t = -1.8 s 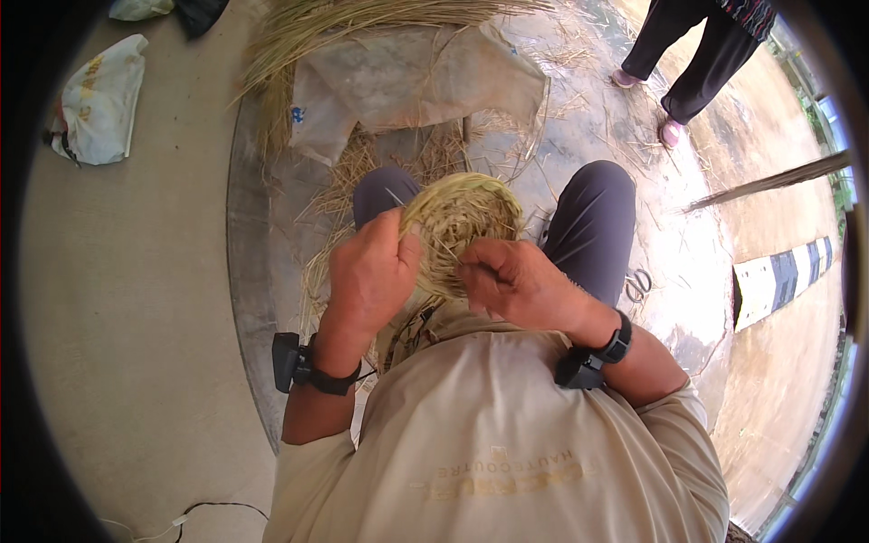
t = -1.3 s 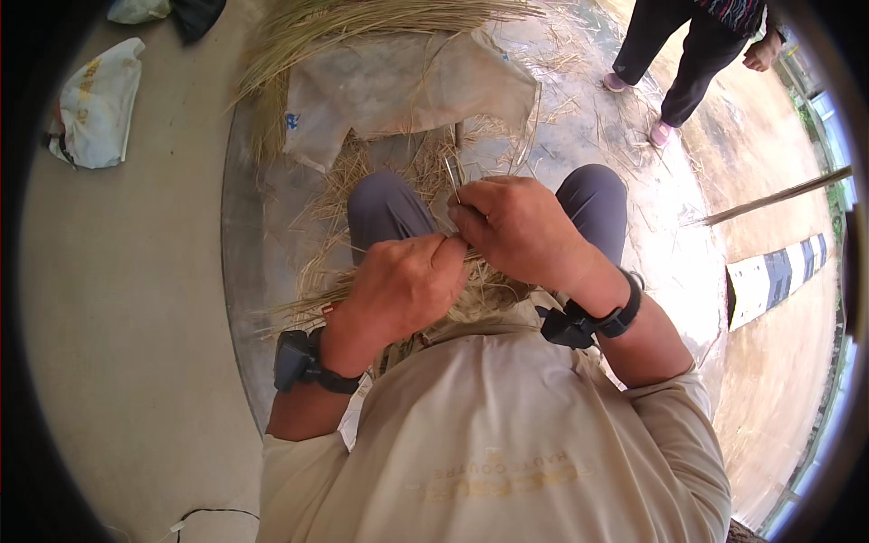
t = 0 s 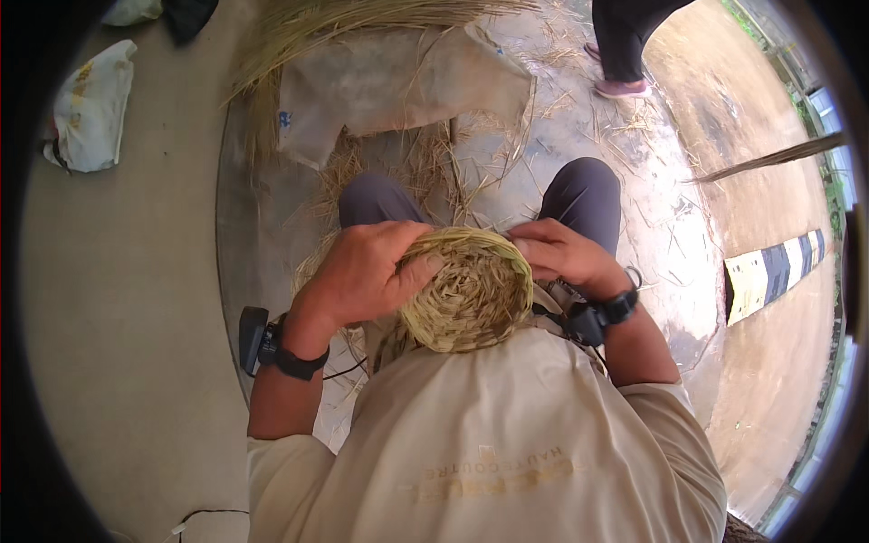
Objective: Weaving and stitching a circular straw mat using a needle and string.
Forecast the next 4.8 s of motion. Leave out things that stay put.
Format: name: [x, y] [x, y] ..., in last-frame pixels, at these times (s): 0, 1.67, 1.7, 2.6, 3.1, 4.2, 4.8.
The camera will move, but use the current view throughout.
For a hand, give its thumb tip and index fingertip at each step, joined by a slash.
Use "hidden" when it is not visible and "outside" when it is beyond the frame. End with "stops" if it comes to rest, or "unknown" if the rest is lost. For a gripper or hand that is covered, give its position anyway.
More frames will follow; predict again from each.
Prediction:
round woven straw mat: [466, 289] [466, 274] [466, 274] [447, 257] [469, 249] [467, 279] [427, 279]
left hand: [437, 255]/[430, 236] [426, 262]/[420, 243] [424, 261]/[418, 245] [406, 242]/[396, 229] [424, 248]/[413, 230] [435, 268]/[440, 240] [387, 250]/[388, 227]
right hand: [512, 246]/[506, 261] [472, 349]/[446, 337] [484, 337]/[459, 325] [464, 284]/[463, 277] [440, 259]/[443, 256] [435, 199]/[420, 179] [739, 126]/[721, 101]

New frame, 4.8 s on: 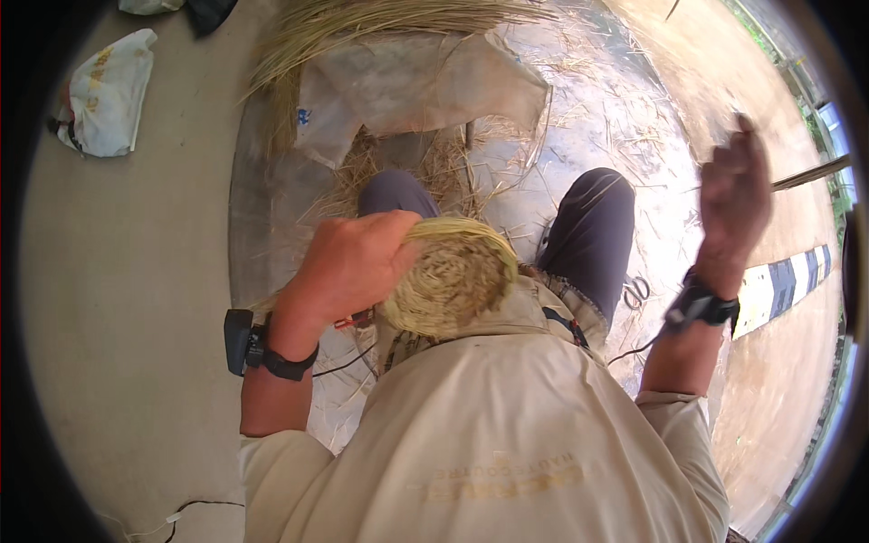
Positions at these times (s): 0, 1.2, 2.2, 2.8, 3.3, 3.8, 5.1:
round woven straw mat: [448, 277] [490, 296] [469, 280] [471, 260] [483, 252] [479, 235] [447, 269]
metal needle with string: hidden [577, 152] hidden [466, 261] hidden hidden [748, 114]
left hand: [410, 246]/[412, 225] [440, 271]/[443, 245] [428, 251]/[421, 243] [425, 240]/[418, 223] [438, 241]/[430, 224] [435, 231]/[430, 213] [404, 246]/[409, 223]
right hand: [750, 141]/[734, 116] [562, 170]/[544, 190] [577, 266]/[560, 258] [489, 283]/[482, 267] [473, 276]/[474, 264] [473, 265]/[475, 266] [724, 142]/[710, 119]

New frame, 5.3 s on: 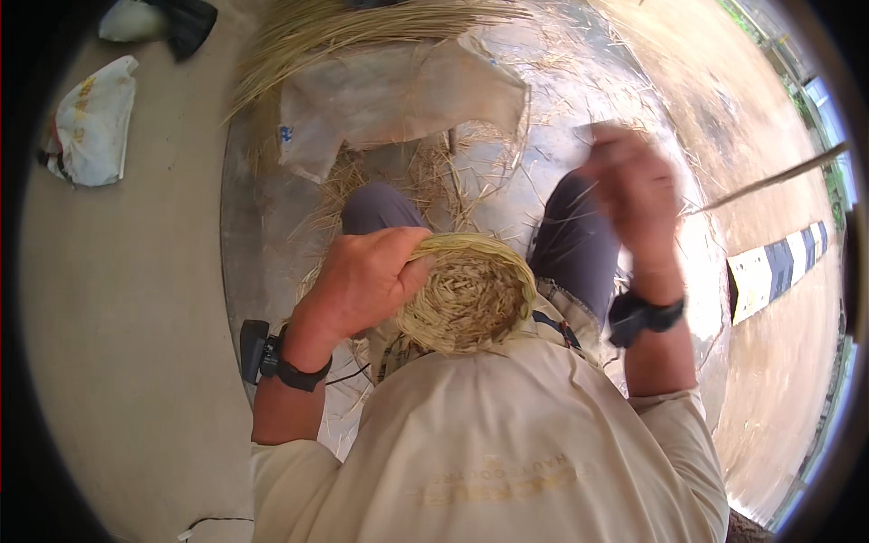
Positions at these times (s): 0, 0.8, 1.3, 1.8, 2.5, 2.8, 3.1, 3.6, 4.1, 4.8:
round woven straw mat: [464, 292] [486, 308] [490, 306] [493, 279] [458, 258] [467, 261] [468, 262] [467, 258] [457, 268] [467, 281]
metal needle with string: [710, 105] [583, 167] [495, 214] [431, 392] [449, 296] [455, 260] [447, 255] [432, 224] [417, 193] hidden
left hand: [421, 260]/[423, 236] [452, 274]/[465, 241] [437, 275]/[443, 254] [438, 272]/[443, 238] [408, 239]/[403, 232] [418, 247]/[411, 235] [423, 250]/[417, 239] [419, 248]/[414, 229] [425, 251]/[425, 229] [425, 263]/[427, 236]
right hand: [615, 145]/[593, 124] [531, 159]/[509, 175] [500, 254]/[507, 262] [451, 370]/[438, 358] [621, 215]/[590, 205] [479, 292]/[472, 273] [466, 286]/[466, 273] [453, 276]/[462, 272] [468, 260]/[478, 255] [522, 112]/[489, 113]

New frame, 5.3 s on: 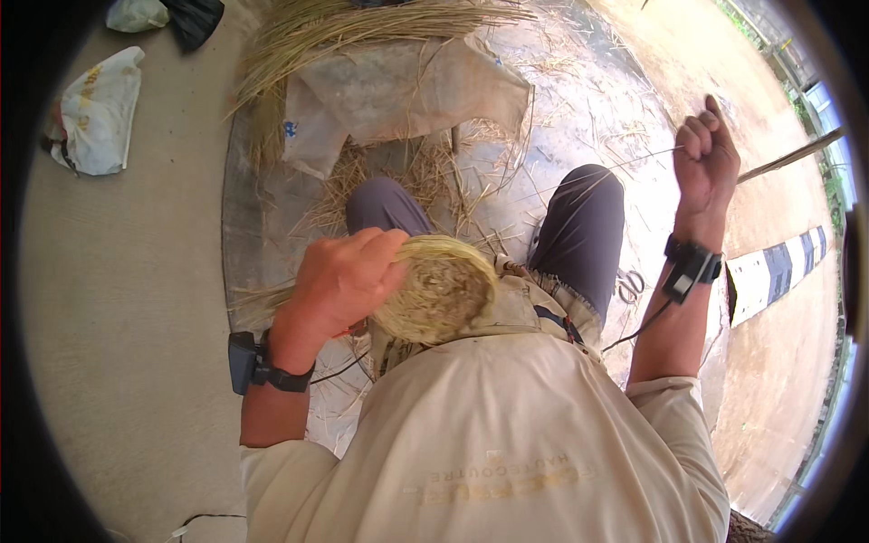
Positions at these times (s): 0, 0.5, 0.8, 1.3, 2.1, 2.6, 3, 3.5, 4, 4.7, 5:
round woven straw mat: [434, 288] [475, 289] [477, 289] [482, 294] [608, 212] [596, 228] [597, 225] [590, 228] [591, 215] [582, 212] [582, 210]
metal needle with string: hidden [476, 216] [466, 218] [449, 222] hidden hidden hidden hidden hidden hidden hidden
small bunch of straw stalks: hidden hidden hidden hidden [406, 33] [406, 33] [441, 26] [435, 25] outside [406, 57] [402, 59]
left hand: [395, 264]/[400, 238] [431, 252]/[442, 218] [442, 254]/[462, 219] [442, 253]/[454, 215] [410, 50]/[407, 38] [465, 28]/[455, 7] [466, 24]/[460, 15] [456, 21]/[451, 16] outside [435, 55]/[444, 38] [426, 58]/[433, 40]
right hand: [715, 113]/[705, 95] [502, 232]/[489, 233] [559, 191]/[530, 218] [474, 246]/[474, 233] [632, 197]/[615, 195] [629, 212]/[618, 202] [632, 213]/[621, 203] [627, 215]/[615, 208] [627, 202]/[619, 194] [618, 201]/[611, 194] [620, 199]/[613, 192]

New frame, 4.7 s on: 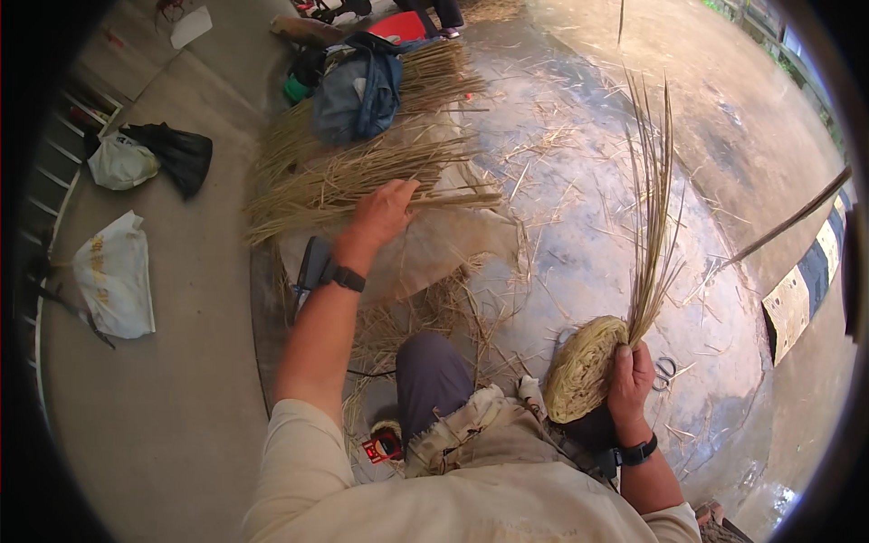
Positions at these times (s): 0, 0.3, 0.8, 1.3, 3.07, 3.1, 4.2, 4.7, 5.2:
round woven straw mat: [585, 368] [585, 368] [581, 367] [497, 380] [494, 471] [493, 471] [479, 473] stops
small bunch of straw stalks: [387, 206] [385, 206] [330, 171] [205, 253] [406, 455] [406, 455] [369, 440] [359, 435] [361, 436]
left hand: [413, 209]/[416, 185] [405, 211]/[407, 186] [351, 166]/[344, 158] [172, 252]/[167, 237] [470, 456]/[455, 435] [470, 456]/[455, 435] [442, 432]/[427, 427] [437, 435]/[427, 425] [449, 439]/[438, 426]
right hand: [624, 349]/[617, 337] [625, 348]/[619, 336] [620, 343]/[613, 335] [518, 348]/[533, 353] [483, 432]/[488, 421] [480, 431]/[486, 419] [467, 420]/[482, 418] [460, 425]/[471, 436] [466, 437]/[476, 437]

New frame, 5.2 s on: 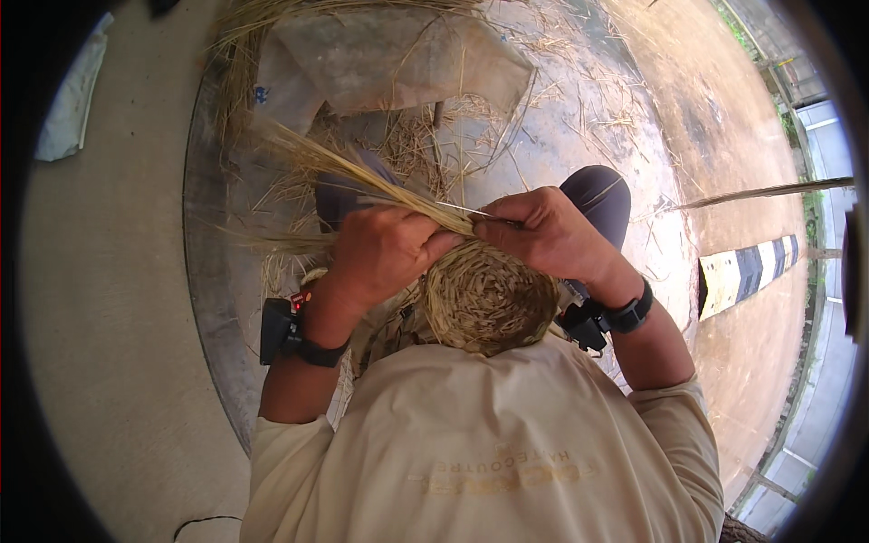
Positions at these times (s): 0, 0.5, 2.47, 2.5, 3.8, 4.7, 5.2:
round woven straw mat: [489, 292] [489, 295] [443, 203] [446, 201] [456, 210] [497, 264] [433, 266]
metal needle with string: [462, 209] [463, 198] [589, 195] [580, 203] [441, 225] [661, 137] [749, 111]
left hand: [456, 238]/[444, 221] [449, 277]/[451, 245] [402, 186]/[390, 179] [398, 180]/[386, 174] [404, 198]/[393, 177] [460, 247]/[464, 226] [387, 237]/[394, 209]
right hand: [485, 233]/[491, 239] [480, 237]/[492, 222] [586, 237]/[575, 227] [585, 237]/[574, 227] [465, 260]/[466, 259] [475, 178]/[464, 167] [728, 135]/[712, 105]

